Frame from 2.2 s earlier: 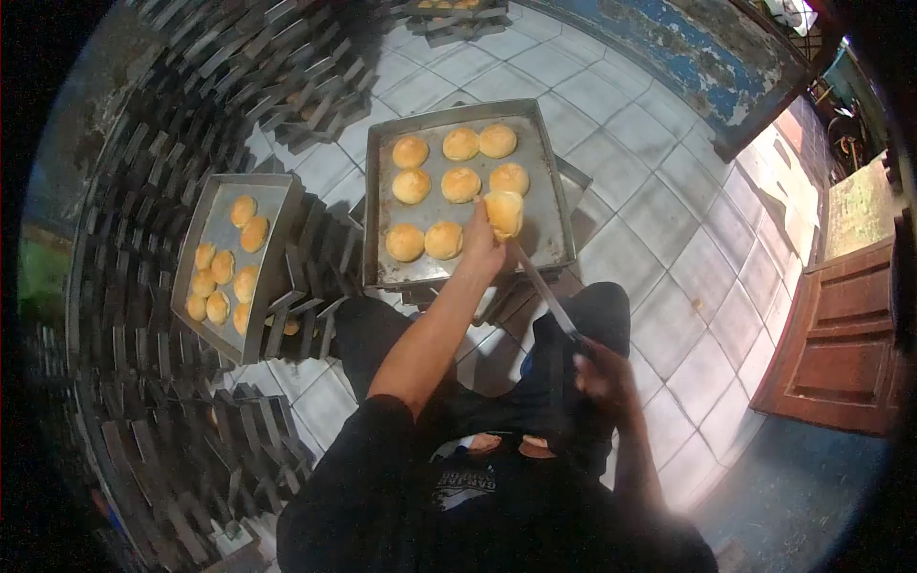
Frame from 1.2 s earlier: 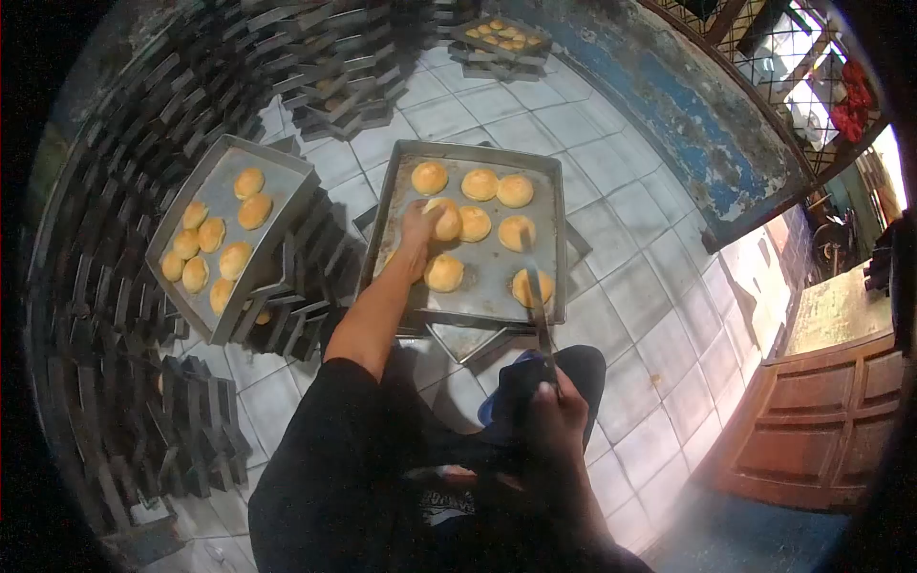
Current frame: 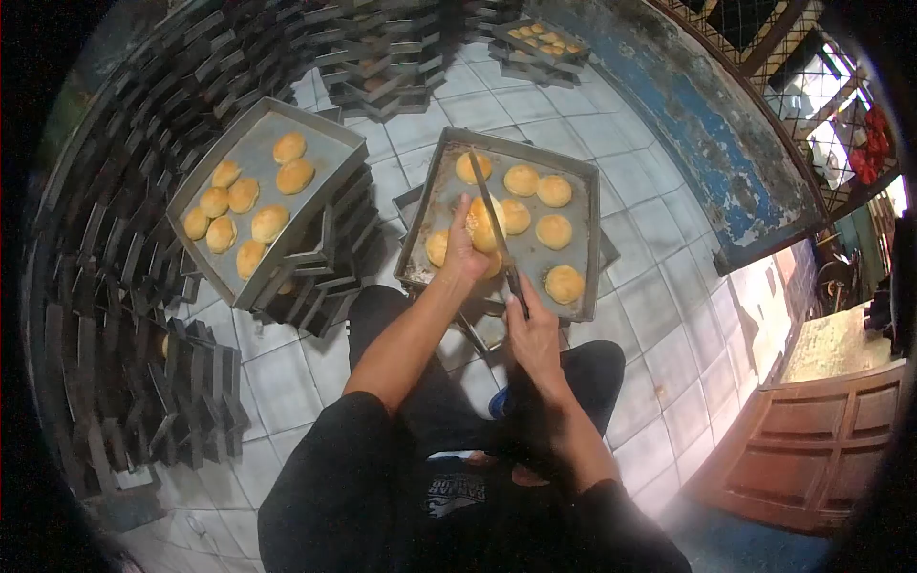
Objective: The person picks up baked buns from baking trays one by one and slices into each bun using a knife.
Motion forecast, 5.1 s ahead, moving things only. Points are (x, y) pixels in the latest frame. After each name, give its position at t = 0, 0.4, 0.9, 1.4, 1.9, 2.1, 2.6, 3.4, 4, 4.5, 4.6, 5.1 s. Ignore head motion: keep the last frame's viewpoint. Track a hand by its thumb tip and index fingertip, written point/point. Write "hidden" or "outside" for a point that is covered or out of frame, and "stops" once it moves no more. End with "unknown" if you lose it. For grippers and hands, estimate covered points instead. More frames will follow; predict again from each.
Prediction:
long knife with black handle: (496, 229) (502, 236) (519, 239) (513, 231) (508, 253) (514, 265) (513, 270) (500, 286) (572, 268) (570, 270) (571, 262) (510, 263)
round golden bun: (484, 223) (483, 217) (498, 228) (496, 233) (488, 226) (495, 227) (499, 229) (471, 221) (461, 221) stops
round golden bun: (473, 168) (473, 168) (473, 168) (473, 168) (473, 168) (473, 168) (473, 168) (473, 168) (474, 168) (497, 173) (494, 174) (473, 220)
left hand: (462, 193)/(483, 200) (460, 190)/(477, 195) (485, 199)/(494, 201) (492, 202)/(497, 204) (477, 194)/(488, 198) (486, 195)/(495, 199) (488, 197)/(499, 204) (453, 192)/(472, 197) (474, 148)/(457, 154) (509, 163)/(492, 159) (494, 162)/(493, 162) (444, 192)/(473, 199)
right hand: (513, 302)/(522, 279) (516, 314)/(525, 290) (525, 289)/(532, 268) (528, 296)/(532, 274) (525, 314)/(529, 292) (528, 326)/(530, 303) (521, 317)/(525, 295) (521, 335)/(520, 313) (593, 337)/(576, 331) (583, 340)/(573, 324) (578, 337)/(572, 316) (522, 342)/(531, 317)

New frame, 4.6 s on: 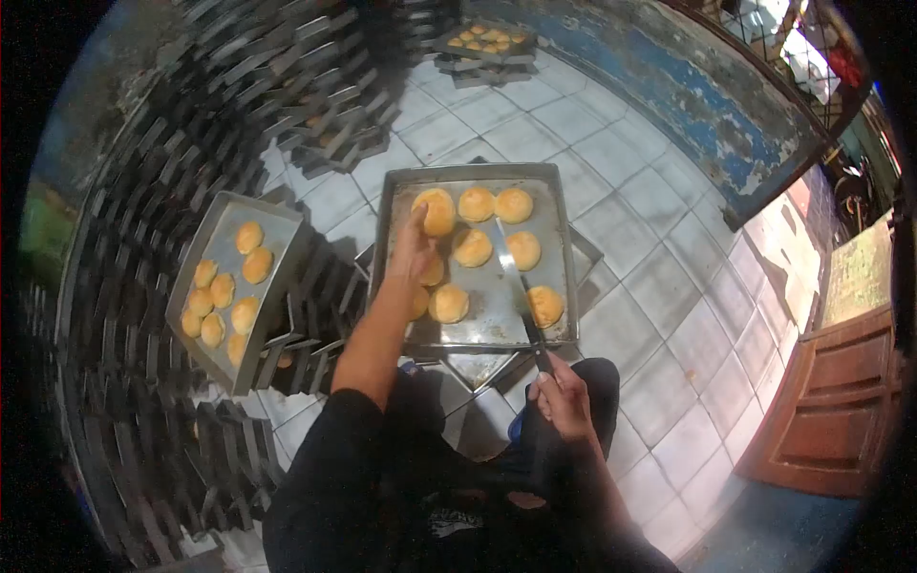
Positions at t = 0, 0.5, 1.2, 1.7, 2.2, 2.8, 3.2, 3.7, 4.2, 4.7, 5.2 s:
long knife with black handle: (520, 295) (442, 320) (440, 312) (445, 306) (448, 312) (457, 345) (459, 332) (456, 328) (519, 313) (525, 307) (479, 331)
round golden bun: (434, 212) (410, 276) (428, 287) (442, 295) (443, 295) (435, 289) (441, 288) (449, 284) (439, 257) (431, 234) (431, 234)
round golden bun: (471, 248) (471, 248) (471, 248) (471, 248) (471, 248) (471, 248) (471, 248) (471, 248) (471, 248) (475, 255) (430, 286)
left hand: (425, 203)/(430, 200) (373, 257)/(404, 254) (397, 262)/(417, 265) (421, 268)/(434, 269) (421, 266)/(433, 268) (409, 260)/(423, 260) (415, 261)/(433, 262) (416, 257)/(440, 261) (455, 220)/(447, 220) (484, 259)/(469, 242) (401, 259)/(425, 255)
right hand: (541, 377)/(535, 353) (471, 399)/(480, 369) (469, 389)/(478, 357) (466, 367)/(476, 335) (468, 368)/(476, 338) (481, 403)/(485, 370) (480, 383)/(483, 352) (477, 371)/(480, 347) (542, 384)/(540, 363) (548, 386)/(546, 361) (500, 405)/(509, 374)

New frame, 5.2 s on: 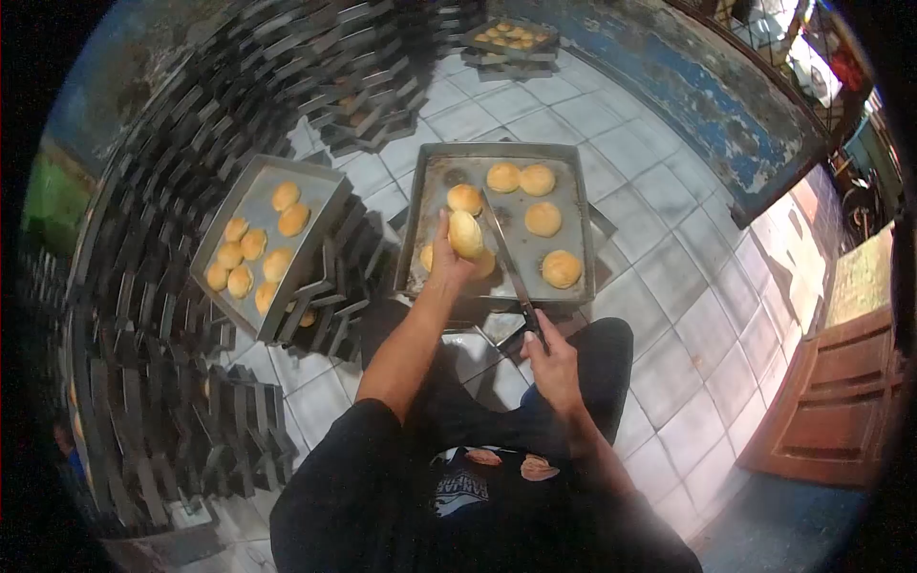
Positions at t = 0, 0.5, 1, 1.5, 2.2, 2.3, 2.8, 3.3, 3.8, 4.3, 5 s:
long knife with black handle: (512, 268) (489, 277) (487, 270) (495, 272) (496, 257) (492, 270) (503, 296) (507, 301) (507, 302) (596, 284) (576, 277)
round golden bun: (466, 235) (457, 234) (460, 238) (475, 250) (487, 252) (477, 246) (483, 252) (494, 257) (489, 246) (481, 229) (481, 229)
round golden bun: (543, 218) (543, 218) (543, 218) (543, 218) (543, 218) (543, 218) (543, 218) (543, 218) (543, 218) (544, 220) (515, 223)
left hand: (440, 210)/(462, 209) (430, 207)/(454, 211) (443, 207)/(461, 215) (458, 213)/(469, 213) (460, 216)/(480, 223) (445, 212)/(468, 217) (451, 215)/(476, 222) (458, 221)/(489, 228) (456, 216)/(482, 220) (542, 199)/(533, 195) (501, 204)/(513, 205)
right hand: (529, 337)/(536, 311) (512, 347)/(519, 322) (509, 335)/(515, 310) (513, 337)/(518, 311) (511, 303)/(515, 280) (515, 327)/(521, 305) (515, 340)/(521, 316) (520, 341)/(526, 321) (530, 359)/(531, 342) (598, 365)/(602, 344) (579, 347)/(586, 324)

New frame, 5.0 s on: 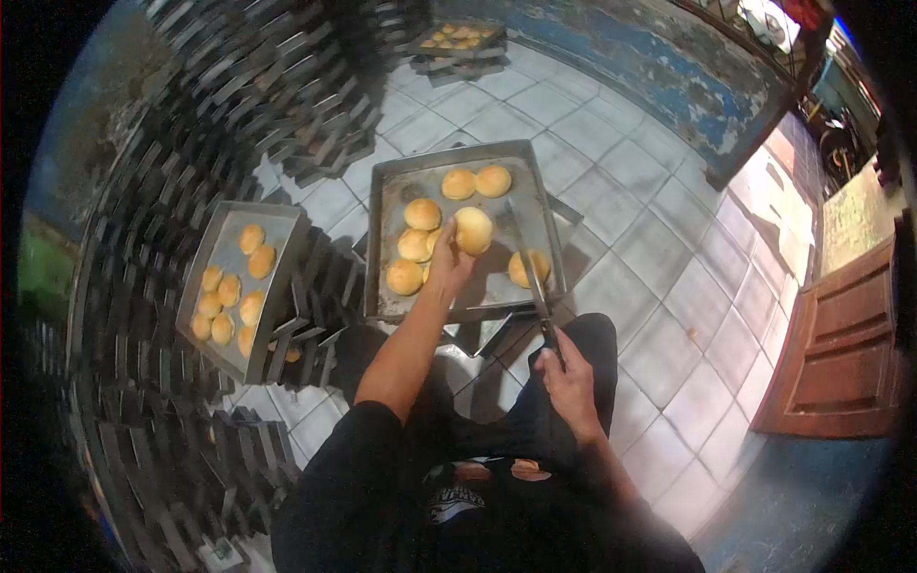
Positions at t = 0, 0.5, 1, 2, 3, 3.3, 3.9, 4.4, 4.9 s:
long knife with black handle: (533, 279) (457, 285) (455, 278) (481, 288) (487, 280) (495, 286) (575, 259) (568, 249) (564, 249)
round golden bun: (471, 231) (427, 248) (433, 254) (466, 269) (476, 265) (489, 271) (502, 246) stops
round golden bun: (458, 183) (458, 183) (458, 183) (458, 183) (458, 183) (458, 183) (458, 183) (458, 183) (502, 231)
round golden bun: (493, 180) (493, 180) (493, 180) (493, 180) (493, 180) (493, 180) (493, 180) (495, 182) (500, 199)
left hand: (450, 216)/(465, 213) (402, 222)/(425, 223) (412, 228)/(433, 227) (435, 238)/(458, 242) (437, 233)/(471, 237) (454, 243)/(487, 246) (451, 200)/(464, 204) (508, 165)/(490, 163) (508, 191)/(507, 192)
right hand: (546, 352)/(552, 326) (487, 354)/(496, 324) (484, 338)/(493, 309) (500, 342)/(508, 315) (504, 323)/(510, 298) (509, 323)/(515, 301) (572, 327)/(577, 304) (570, 323)/(572, 304) (568, 323)/(570, 302)

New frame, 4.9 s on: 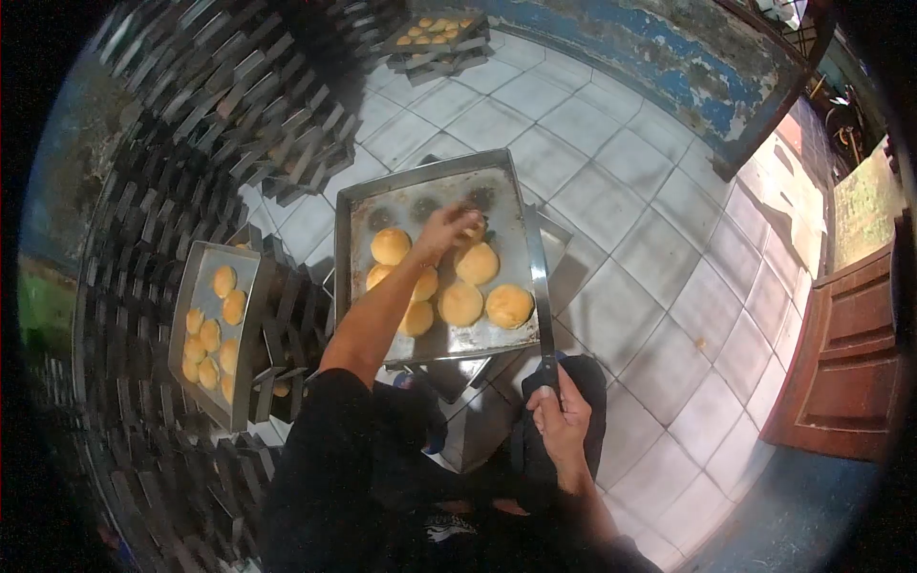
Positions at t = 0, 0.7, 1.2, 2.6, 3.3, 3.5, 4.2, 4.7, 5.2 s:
long knife with black handle: (542, 298) (537, 302) (538, 305) (439, 332) (402, 352) (399, 340) (409, 336) (419, 355) (426, 353)
round golden bun: (477, 262) (512, 268) (510, 277) (413, 291) (393, 310) (395, 310) (418, 324) (405, 322) (427, 330)
round golden bun: (471, 226) (503, 227) stops
left hand: (479, 219)/(480, 217) (514, 241)/(499, 242) (515, 252)/(510, 231) (379, 269)/(404, 267) (360, 279)/(379, 285) (365, 282)/(382, 286) (374, 288)/(404, 291) (356, 285)/(392, 288) (380, 295)/(413, 300)
right hand: (543, 390)/(548, 361) (538, 391)/(545, 363) (540, 393)/(545, 363) (470, 415)/(479, 383) (440, 427)/(445, 395) (437, 410)/(442, 378) (436, 404)/(444, 370) (450, 421)/(454, 390) (451, 420)/(456, 389)

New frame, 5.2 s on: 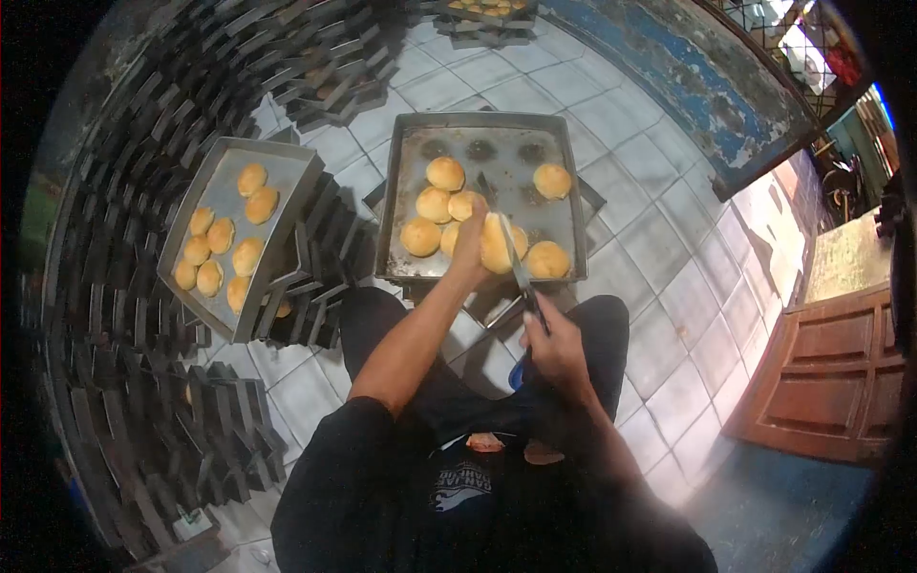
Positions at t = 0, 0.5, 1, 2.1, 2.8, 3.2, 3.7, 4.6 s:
long knife with black handle: (513, 254) (514, 248) (514, 251) (504, 272) (516, 273) (595, 274) (618, 248) (611, 248)
round golden bun: (496, 244) (500, 243) (505, 243) (492, 239) (482, 235) (476, 157) (504, 134) (504, 134)
round golden bun: (552, 180) (552, 180) (552, 180) (552, 180) (552, 180) (552, 180) (553, 181) (503, 202)
left hand: (465, 200)/(492, 212) (474, 198)/(501, 211) (476, 201)/(502, 217) (451, 194)/(488, 205) (450, 203)/(467, 210) (442, 139)/(467, 153) (542, 166)/(530, 166) (480, 177)/(499, 181)
right hand: (530, 318)/(531, 293) (528, 305)/(531, 282) (523, 296)/(527, 273) (518, 327)/(519, 302) (540, 328)/(541, 305) (596, 319)/(604, 298) (612, 312)/(622, 297) (604, 311)/(600, 299)

